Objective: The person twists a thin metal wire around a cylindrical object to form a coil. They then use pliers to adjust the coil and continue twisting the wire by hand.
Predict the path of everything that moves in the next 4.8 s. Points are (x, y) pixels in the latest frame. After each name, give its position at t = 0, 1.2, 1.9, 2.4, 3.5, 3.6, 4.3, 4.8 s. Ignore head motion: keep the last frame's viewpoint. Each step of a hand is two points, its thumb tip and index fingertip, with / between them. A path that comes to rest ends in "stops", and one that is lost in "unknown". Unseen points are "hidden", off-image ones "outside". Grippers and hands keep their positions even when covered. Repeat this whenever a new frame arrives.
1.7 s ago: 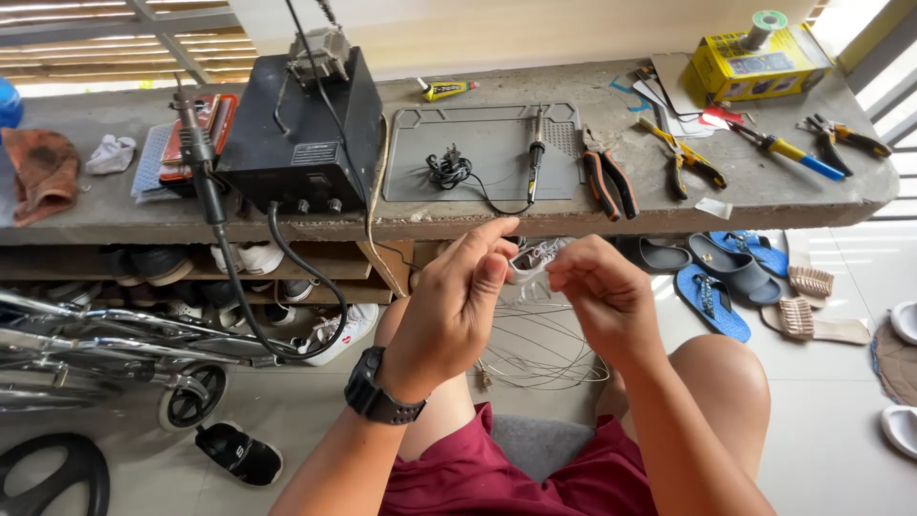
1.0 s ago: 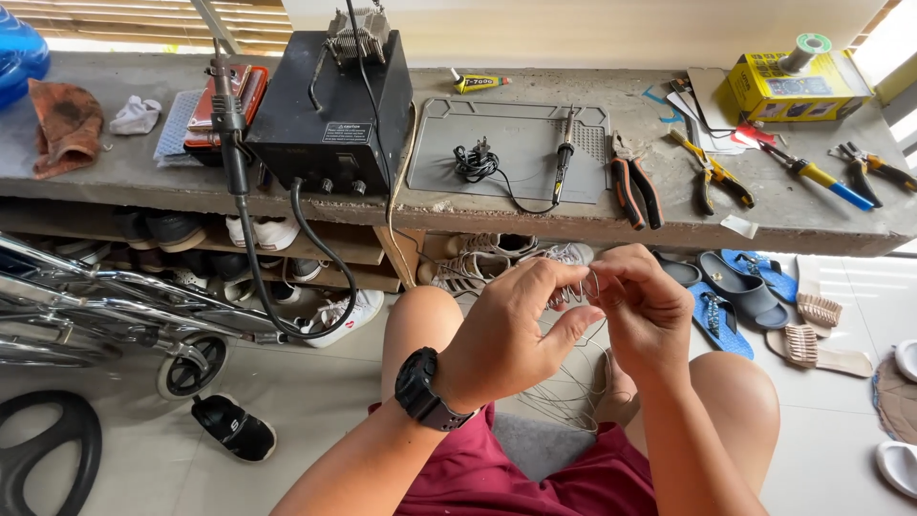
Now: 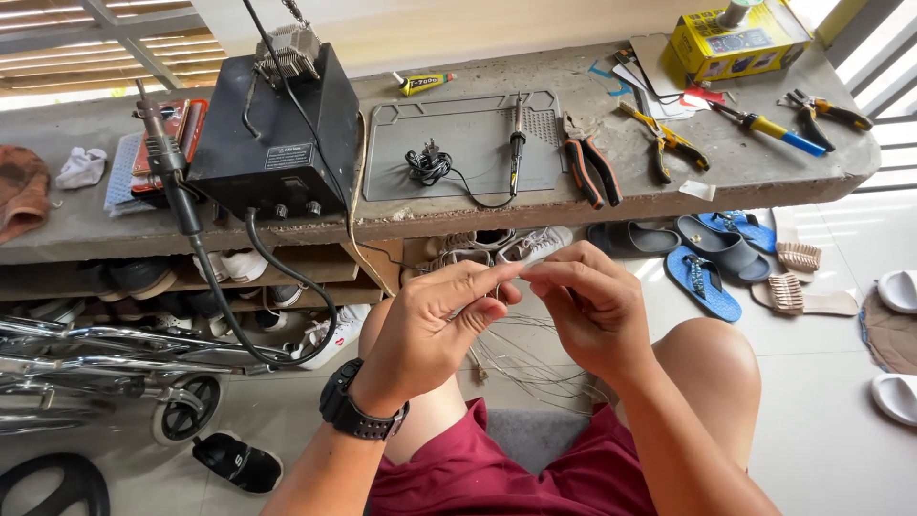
thin metal wire coil: (494, 290) (489, 286) (484, 298) (481, 312) (496, 262) (497, 259) (494, 261) (483, 274)
left hand: (509, 304)/(528, 272) (508, 300)/(509, 256) (505, 307)/(502, 279) (512, 339)/(504, 271) (508, 272)/(507, 236) (509, 270)/(506, 233) (532, 303)/(492, 201) (514, 281)/(521, 236)
right hand: (536, 280)/(523, 274) (530, 273)/(516, 265) (537, 288)/(512, 288) (531, 295)/(510, 303) (534, 262)/(517, 255) (535, 262)/(518, 251) (546, 251)/(525, 245) (537, 256)/(519, 250)

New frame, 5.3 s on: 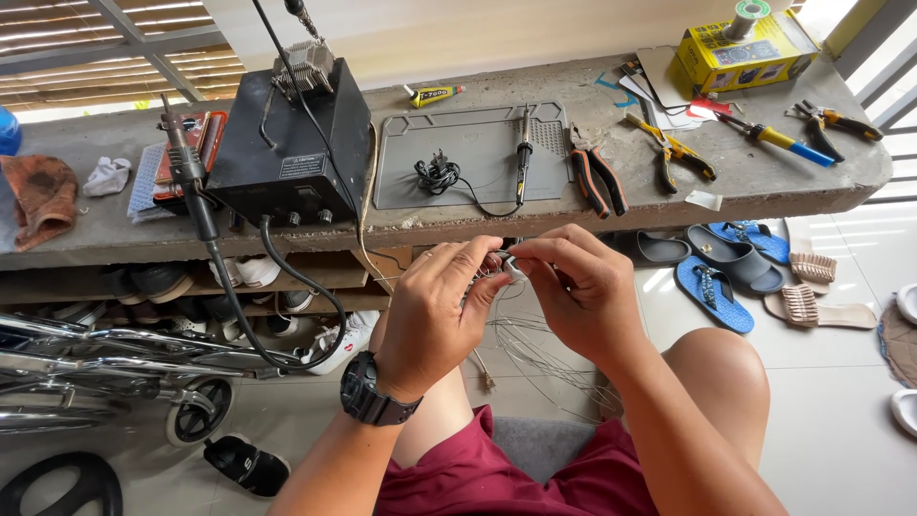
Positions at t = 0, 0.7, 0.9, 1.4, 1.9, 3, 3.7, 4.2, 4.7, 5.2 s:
thin metal wire coil: (490, 269) (488, 266) (485, 269) (495, 265) (490, 268) (477, 258) (494, 257) (487, 257) (509, 271) (494, 270)
left hand: (508, 275)/(501, 239) (517, 271)/(495, 227) (508, 273)/(513, 220) (509, 269)/(506, 228) (522, 282)/(511, 239) (487, 268)/(487, 233) (506, 272)/(498, 232) (501, 266)/(494, 235) (517, 288)/(510, 258) (507, 289)/(502, 257)
right hand: (529, 260)/(513, 253) (531, 250)/(511, 246) (533, 248)/(511, 248) (536, 254)/(514, 244) (533, 250)/(514, 252) (529, 244)/(507, 247) (543, 241)/(522, 243) (537, 235)/(520, 241) (526, 248)/(518, 256) (519, 275)/(512, 282)

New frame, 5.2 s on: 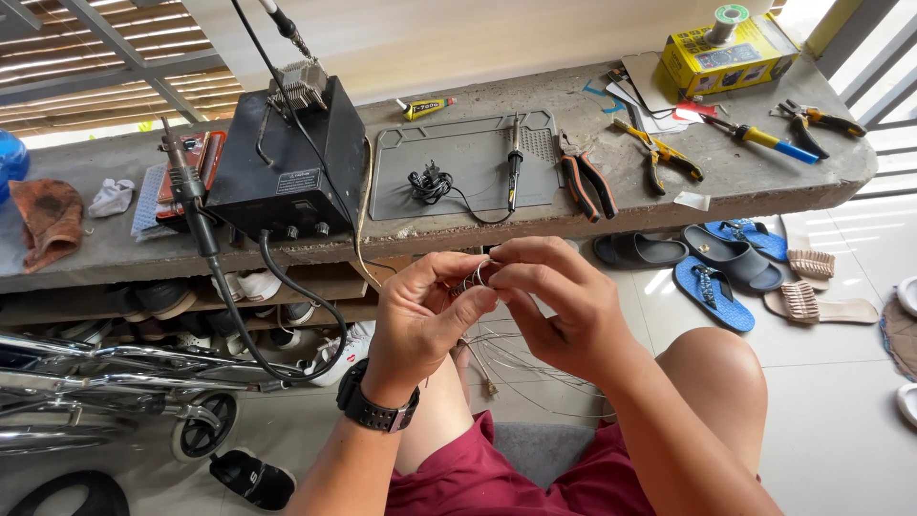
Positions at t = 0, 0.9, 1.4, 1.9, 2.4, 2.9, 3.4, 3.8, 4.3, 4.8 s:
thin metal wire coil: (477, 277) (488, 280) (490, 281) (478, 283) (458, 276) (456, 278) (440, 296) (438, 297) (473, 309) (527, 309)
left hand: (491, 295)/(486, 264) (486, 294)/(483, 270) (481, 294)/(473, 284) (460, 281)/(472, 269) (449, 278)/(444, 271) (447, 284)/(441, 262) (464, 311)/(443, 278) (466, 309)/(448, 281) (470, 328)/(474, 296) (527, 321)/(532, 296)
right hand: (499, 280)/(493, 287) (515, 269)/(501, 255) (511, 262)/(498, 266) (501, 260)/(486, 269) (502, 260)/(483, 264) (497, 267)/(478, 271) (491, 278)/(465, 280) (492, 283)/(465, 283) (514, 298)/(492, 285) (537, 318)/(529, 292)

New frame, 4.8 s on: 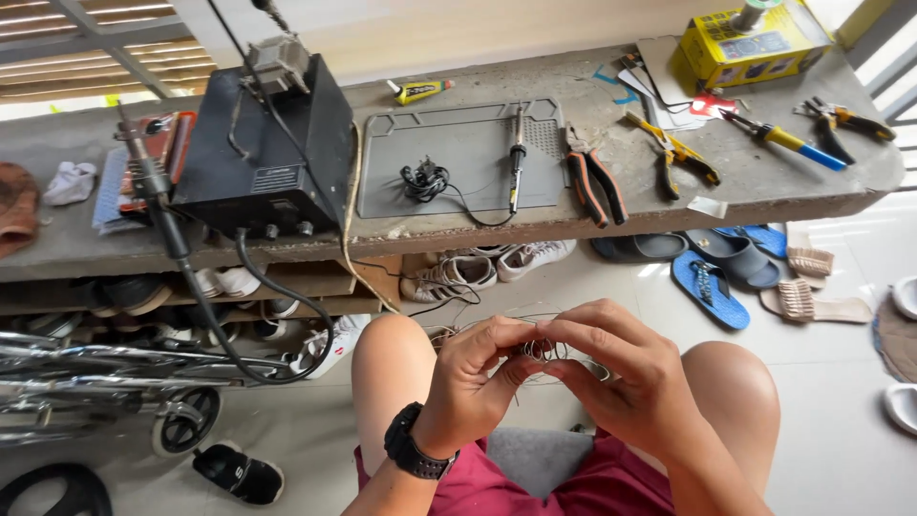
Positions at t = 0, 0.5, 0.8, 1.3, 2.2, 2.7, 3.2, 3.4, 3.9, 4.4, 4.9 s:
thin metal wire coil: (537, 348) (544, 353) (489, 323) (428, 310) (384, 314) (418, 296) (447, 286) (439, 283) (435, 292) (429, 287) (452, 294)
left hand: (536, 359)/(543, 332) (537, 365)/(535, 345) (481, 331)/(491, 313) (416, 318)/(442, 283) (383, 332)/(389, 290) (418, 309)/(417, 272) (455, 295)/(446, 256) (438, 311)/(453, 256) (457, 311)/(444, 260) (458, 295)/(441, 255) (471, 302)/(460, 272)
right hand: (549, 361)/(542, 331) (557, 368)/(541, 343) (547, 328)/(535, 282) (505, 325)/(484, 307) (456, 325)/(424, 305) (486, 319)/(453, 295) (509, 305)/(477, 279) (515, 294)/(487, 270) (501, 302)/(469, 282) (498, 295)/(468, 271) (514, 286)/(488, 267)

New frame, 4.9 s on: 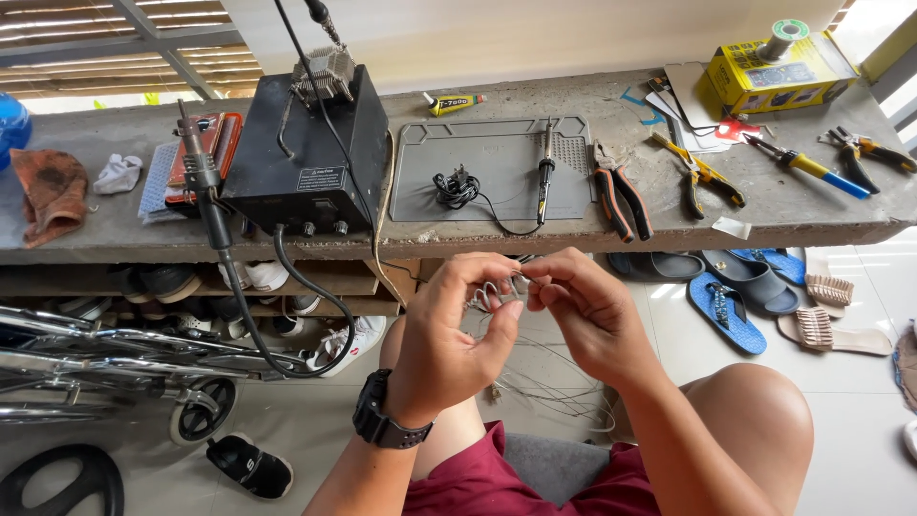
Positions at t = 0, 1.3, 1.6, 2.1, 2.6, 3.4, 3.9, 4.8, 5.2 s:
thin metal wire coil: (494, 292) (523, 291) (532, 291) (534, 298) (533, 298) (513, 290) (514, 297) (504, 301) (503, 303)
left hand: (516, 300)/(508, 270) (545, 296)/(541, 267) (538, 293)/(540, 272) (550, 291)/(552, 286) (549, 296)/(554, 287) (543, 294)/(541, 270) (544, 298)/(528, 281) (513, 268)/(524, 275) (515, 276)/(525, 271)
right hand: (549, 289)/(527, 270) (566, 287)/(550, 270) (550, 293)/(538, 259) (560, 285)/(542, 266) (558, 284)/(539, 265) (561, 290)/(543, 277) (566, 277)/(552, 280) (548, 283)/(531, 275) (552, 286)/(534, 277)

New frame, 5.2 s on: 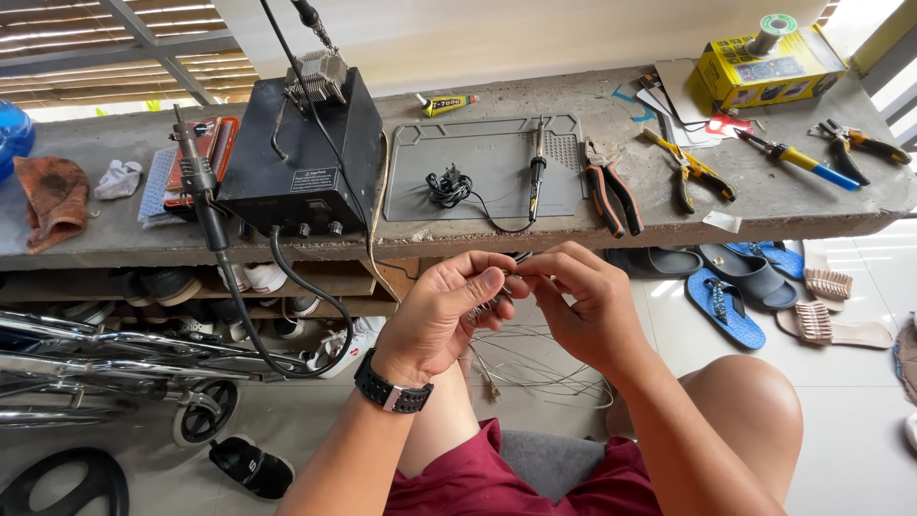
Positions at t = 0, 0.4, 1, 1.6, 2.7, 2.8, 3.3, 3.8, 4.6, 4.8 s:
thin metal wire coil: (490, 298) (498, 291) (503, 290) (510, 291) (505, 298) (508, 298) (505, 307) (504, 312) (508, 335) (513, 333)
left hand: (500, 271)/(512, 267) (511, 286)/(513, 269) (502, 284)/(507, 272) (513, 304)/(517, 267) (537, 312)/(531, 274) (543, 321)/(537, 270) (535, 322)/(528, 291) (527, 334)/(518, 291) (518, 348)/(510, 322) (518, 347)/(512, 322)
right hand: (538, 281)/(520, 272) (537, 282)/(521, 274) (538, 282)/(519, 276) (545, 286)/(525, 283) (551, 284)/(533, 277) (550, 288)/(534, 278) (550, 303)/(534, 308) (554, 304)/(536, 307) (518, 354)/(516, 316) (522, 351)/(517, 316)

